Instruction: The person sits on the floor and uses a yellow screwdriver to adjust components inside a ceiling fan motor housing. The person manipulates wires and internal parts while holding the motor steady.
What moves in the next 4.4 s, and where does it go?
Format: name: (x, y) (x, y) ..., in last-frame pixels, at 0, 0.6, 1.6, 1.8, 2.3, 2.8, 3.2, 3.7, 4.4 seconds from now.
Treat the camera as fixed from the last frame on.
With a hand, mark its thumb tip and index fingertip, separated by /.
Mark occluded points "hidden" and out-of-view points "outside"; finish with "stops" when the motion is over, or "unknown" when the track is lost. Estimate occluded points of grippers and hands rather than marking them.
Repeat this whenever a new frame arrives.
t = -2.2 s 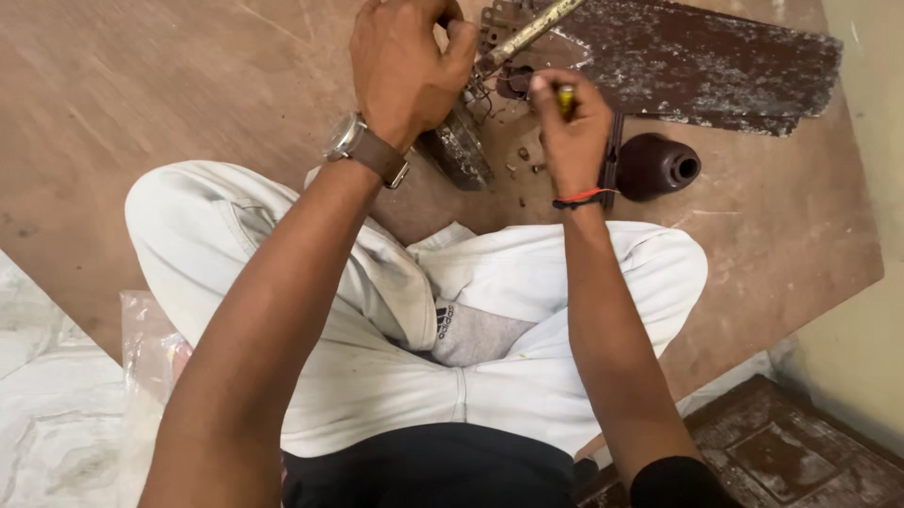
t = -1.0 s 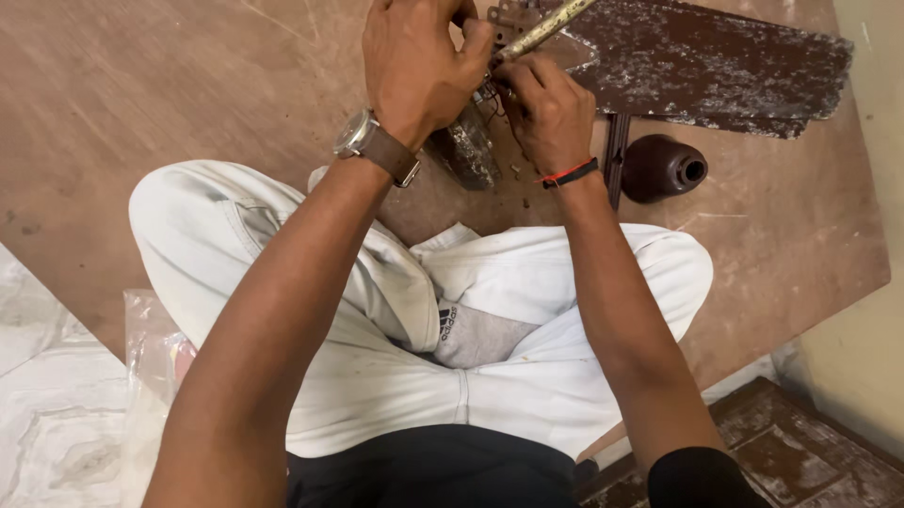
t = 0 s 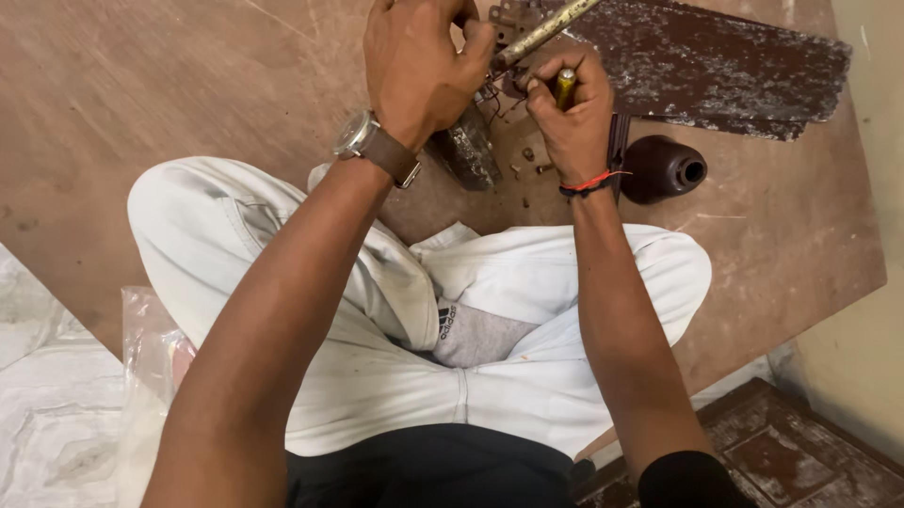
yellow screwdriver: (564, 87) (542, 78) (508, 96) (509, 95) (524, 113) (521, 105) stops
left hand: (483, 25)/(463, 27) (482, 21)/(465, 25) (485, 21)/(466, 24) (489, 20)/(467, 25) (483, 8)/(467, 15) (489, 21)/(475, 26) (486, 29)/(478, 33) (490, 29)/(478, 31) (492, 36)/(477, 46)
right hand: (536, 85)/(545, 74) (510, 74)/(508, 62) (507, 89)/(494, 58) (509, 86)/(496, 58) (505, 102)/(508, 83) (506, 90)/(508, 80) stops

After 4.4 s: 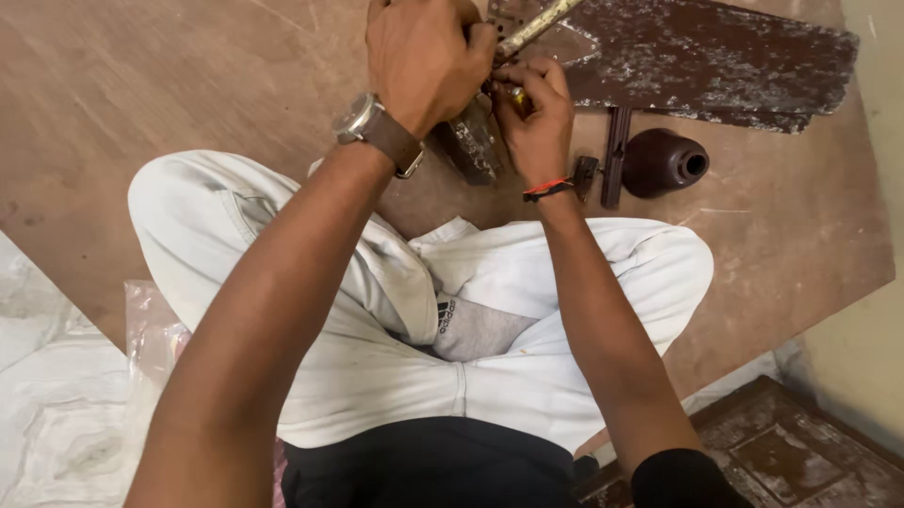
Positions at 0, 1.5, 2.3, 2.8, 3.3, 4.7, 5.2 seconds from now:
yellow screwdriver: (518, 97) (545, 80) (536, 98) (523, 144) (513, 167) (526, 161) (529, 161)
brown ceiling fan motor with shaft: (466, 133) (464, 128) (422, 134) (441, 84) (443, 101) (455, 98) (456, 98)
left hand: (481, 31)/(467, 41) (475, 28)/(461, 32) (472, 41)/(467, 18) (476, 191)/(476, 189) (464, 152)/(482, 148) (477, 158)/(477, 151) (485, 158)/(483, 152)
right hand: (500, 88)/(498, 75) (582, 77)/(573, 59) (510, 98)/(529, 73) (506, 144)/(522, 140) (505, 168)/(517, 158) (507, 160)/(530, 163) (505, 160)/(524, 159)

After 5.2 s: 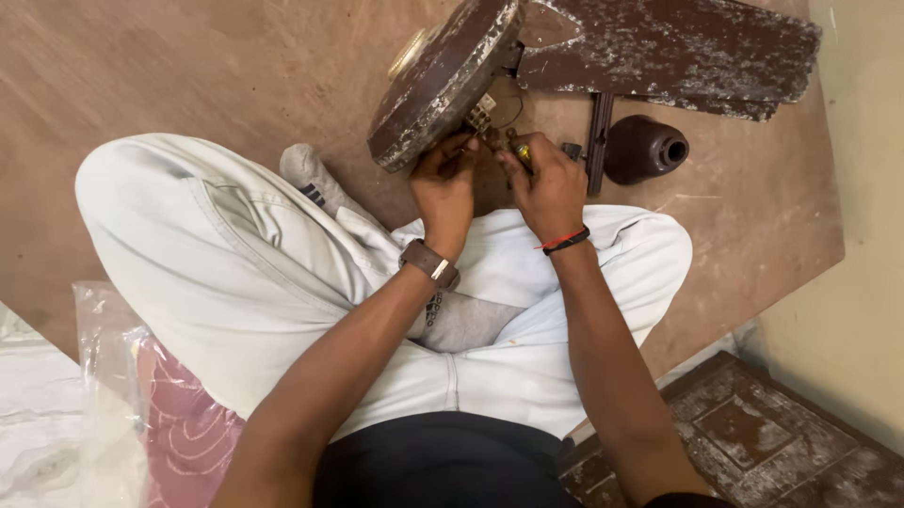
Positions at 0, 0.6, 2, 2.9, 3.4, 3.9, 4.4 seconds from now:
yellow screwdriver: (524, 154) (531, 152) (556, 106) (526, 118) (534, 111) (508, 137) (504, 131)
left hand: (474, 147)/(472, 140) (478, 147)/(473, 143) (477, 164)/(473, 142) (500, 153)/(467, 129) stops
right hand: (498, 152)/(519, 151) (515, 147)/(519, 139) (549, 101)/(532, 106) (560, 96)/(547, 89) (563, 114)/(559, 99) (530, 135)/(532, 119) (523, 131)/(528, 116)

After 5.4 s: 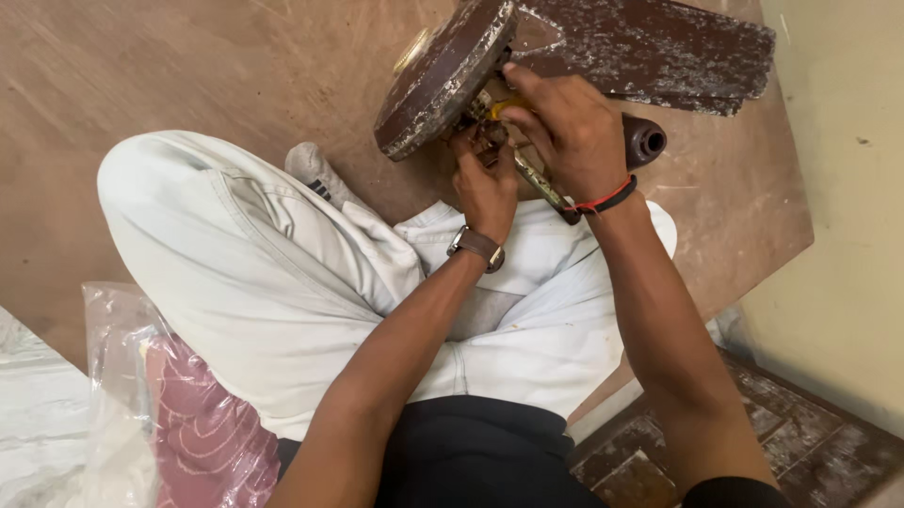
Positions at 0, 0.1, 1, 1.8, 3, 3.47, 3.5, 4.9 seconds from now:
yellow screwdriver: (500, 109) (502, 106) (500, 104) (506, 101) (508, 102) (520, 102) (519, 105) (504, 108)
right hand: (504, 112)/(509, 59) (509, 115)/(511, 56) (500, 105)/(510, 72) (515, 102)/(516, 47) (517, 109)/(526, 59) (504, 107)/(525, 74) (497, 102)/(526, 75) (503, 96)/(528, 63)

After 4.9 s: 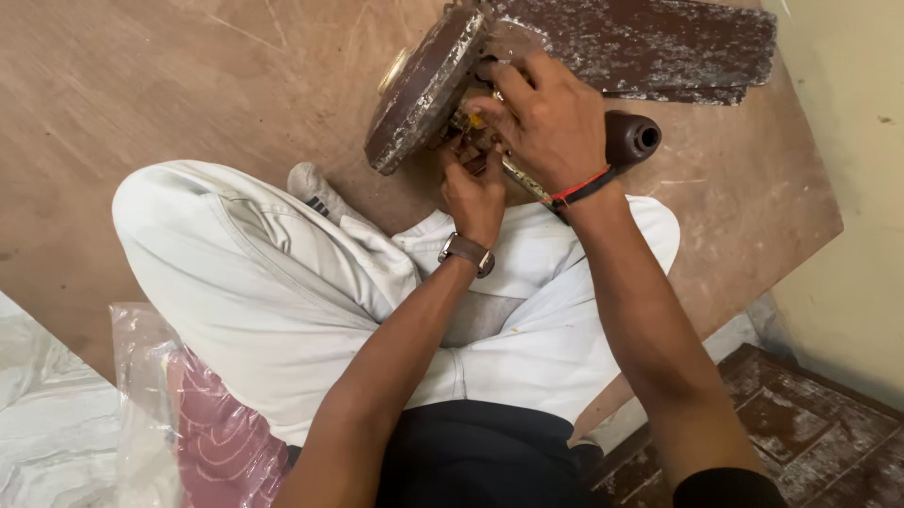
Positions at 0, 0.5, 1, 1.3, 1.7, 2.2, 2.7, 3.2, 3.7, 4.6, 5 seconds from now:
yellow screwdriver: (477, 119) (479, 113) (474, 120) (474, 115) (479, 111) (486, 124) (479, 115) (478, 106) (521, 202) (551, 137) (552, 66)
brown ceiling fan motor with shaft: (428, 87) (426, 88) (427, 89) (426, 88) (429, 88) (428, 89) (431, 88) (430, 87) (431, 86) (445, 95) (451, 87)
left hand: (497, 149)/(467, 135) (497, 149)/(463, 136) (498, 150)/(462, 135) (496, 148)/(461, 133) (498, 149)/(463, 131) (495, 150)/(463, 132) (497, 152)/(464, 132) (494, 148)/(463, 134) (503, 145)/(470, 128) (460, 31)/(418, 0) (446, 10)/outside
right hand: (475, 107)/(495, 74) (496, 116)/(485, 67) (474, 119)/(467, 71) (487, 122)/(479, 77) (478, 121)/(475, 74) (487, 126)/(526, 117) (480, 112)/(488, 67) (478, 118)/(484, 74) (536, 138)/(545, 144) (551, 56)/(561, 66) (589, 31)/(580, 27)

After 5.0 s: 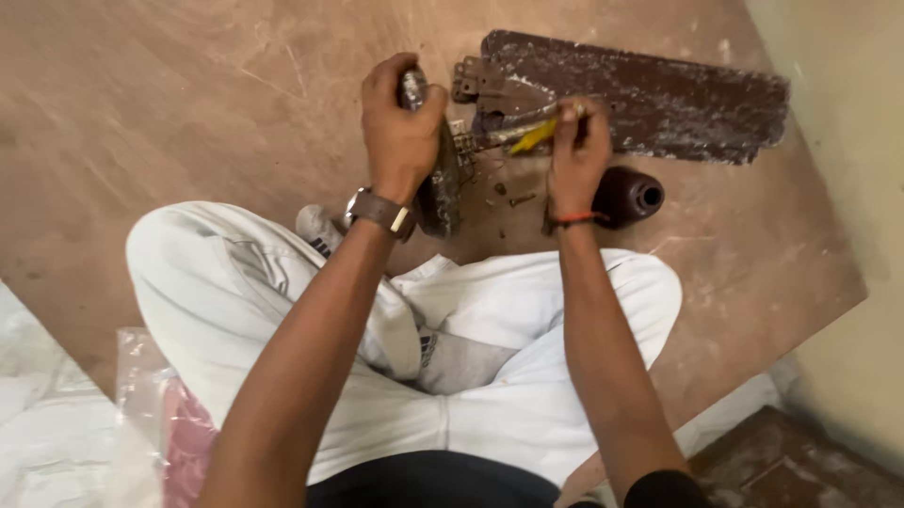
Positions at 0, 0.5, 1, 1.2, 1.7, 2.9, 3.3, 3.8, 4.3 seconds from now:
yellow screwdriver: (535, 137) (525, 116) (541, 110) (527, 120) (510, 129) (508, 128) (505, 129) (503, 131) (498, 131)
right hand: (568, 108)/(563, 103) (549, 114)/(552, 91) (598, 100)/(578, 89) (562, 108)/(557, 91) (531, 125)/(532, 104) (524, 118)/(530, 90) (519, 122)/(525, 94) (522, 128)/(522, 93) (522, 130)/(519, 91)

